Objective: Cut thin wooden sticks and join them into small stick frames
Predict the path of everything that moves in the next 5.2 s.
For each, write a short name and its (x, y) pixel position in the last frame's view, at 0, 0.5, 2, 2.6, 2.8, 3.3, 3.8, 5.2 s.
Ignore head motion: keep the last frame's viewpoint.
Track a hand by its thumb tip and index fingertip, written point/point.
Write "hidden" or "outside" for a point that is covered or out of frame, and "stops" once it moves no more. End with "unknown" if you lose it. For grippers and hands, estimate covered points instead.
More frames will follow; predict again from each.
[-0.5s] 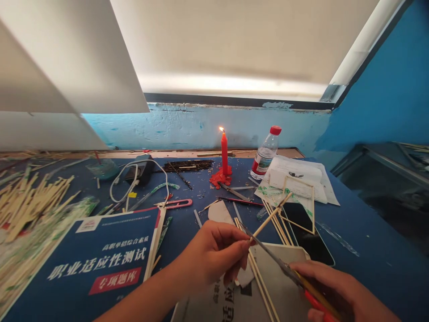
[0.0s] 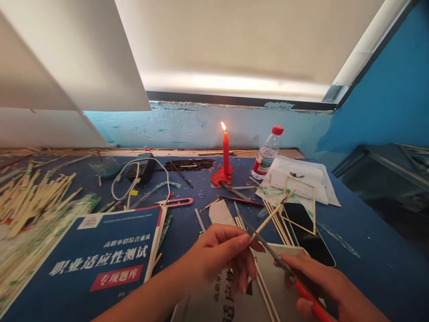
left hand: (253, 237)/(262, 257) (253, 240)/(258, 259) (252, 246)/(257, 260) (254, 247)/(257, 262) (253, 246)/(256, 260) (252, 243)/(255, 257) (253, 242)/(251, 253) (250, 243)/(252, 251)

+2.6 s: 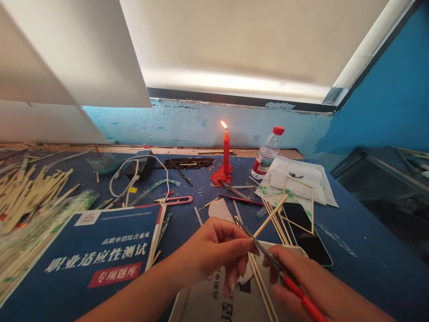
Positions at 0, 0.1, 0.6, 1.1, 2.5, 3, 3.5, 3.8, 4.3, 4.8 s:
thin wooden stick: (269, 217) (268, 218) (270, 216) (269, 215) (268, 213) (256, 204) (257, 206) (247, 206) (238, 210) (251, 212)
scissors with red and yellow handles: (284, 276) (284, 275) (285, 273) hidden (286, 274) (370, 235) (365, 237) (362, 238) stops
left hand: (254, 245)/(257, 260) (254, 244)/(257, 258) (253, 241)/(256, 255) (253, 240)/(251, 250) (251, 241)/(253, 249) (241, 226)/(248, 234) (241, 223)/(244, 232) (238, 220)/(240, 228) (228, 213)/(228, 220) (207, 201)/(208, 196)
right hand: (271, 301)/(268, 289) (275, 298)/(261, 275) (276, 294)/(254, 265) unknown

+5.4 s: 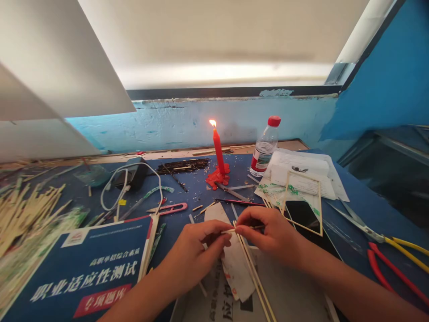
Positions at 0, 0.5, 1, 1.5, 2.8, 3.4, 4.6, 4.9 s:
thin wooden stick: (241, 229) (237, 233) (240, 235) (239, 238) (236, 237) (244, 228) (234, 211) (241, 223)
small red-handled knife: (239, 202) (239, 202) (239, 202) (239, 202) (239, 202) (239, 202) (255, 198) (237, 200)
left hand: (229, 236)/(236, 240) (228, 232)/(230, 228) (226, 231)/(232, 237) (217, 221)/(228, 242) (221, 229)/(230, 235) (237, 233)/(238, 233) (233, 224)/(231, 227) (242, 242)/(237, 247)
right hand: (237, 231)/(237, 231) (240, 235)/(237, 233) (240, 241)/(238, 233) (238, 243)/(237, 236) (236, 242)/(239, 239) (254, 200)/(243, 199) (256, 209)/(252, 208) (245, 221)/(236, 214)

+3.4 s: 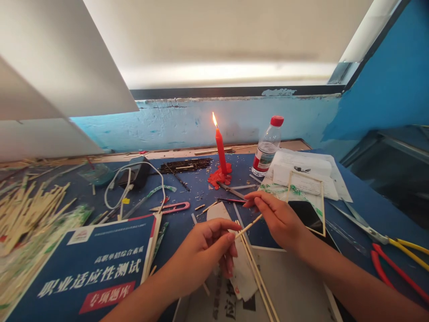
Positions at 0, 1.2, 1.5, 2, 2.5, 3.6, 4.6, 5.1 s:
thin wooden stick: (247, 227) (236, 210) (244, 222) (230, 222) (230, 218) (232, 216) stops
small red-handled knife: (240, 201) (258, 197) (240, 199) (245, 205) (233, 218) (234, 216) (237, 211) (284, 172)
left hand: (240, 232)/(241, 232) (237, 223)/(234, 226) (245, 241)/(240, 245) (240, 232)/(237, 240) (237, 229)/(240, 239) (235, 231)/(239, 232) (240, 228)/(241, 244) (244, 240)/(247, 254)
right hand: (256, 199)/(246, 199) (259, 208)/(255, 207) (248, 220)/(239, 213) (253, 215)/(236, 206) (247, 224)/(233, 212) (250, 223)/(236, 213) (254, 217)/(242, 207) (291, 180)/(283, 172)

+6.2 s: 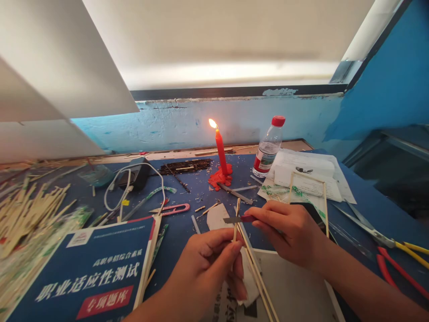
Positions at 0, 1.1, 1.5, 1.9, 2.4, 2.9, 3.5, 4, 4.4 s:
thin wooden stick: (236, 223) (227, 225) (231, 225) (243, 235) (233, 225) (234, 220) (229, 223) (230, 219) (230, 216)
small red-handled knife: (240, 219) (256, 207) (237, 224) (275, 182) (237, 226) (241, 213) (233, 228) (233, 226) (236, 219)
left hand: (244, 240)/(244, 266) (238, 238)/(243, 240) (239, 241)/(244, 253) (250, 261)/(251, 282) (243, 245)/(242, 250) (240, 238)/(239, 261) (235, 233)/(237, 250) (232, 236)/(226, 268) (229, 235)/(220, 270)
right hand: (258, 225)/(244, 213) (273, 211)/(260, 203) (254, 232)/(239, 219) (280, 195)/(272, 186) (253, 232)/(238, 220) (257, 221)/(243, 211) (249, 233)/(238, 229) (250, 233)/(238, 227) (254, 221)/(242, 214)

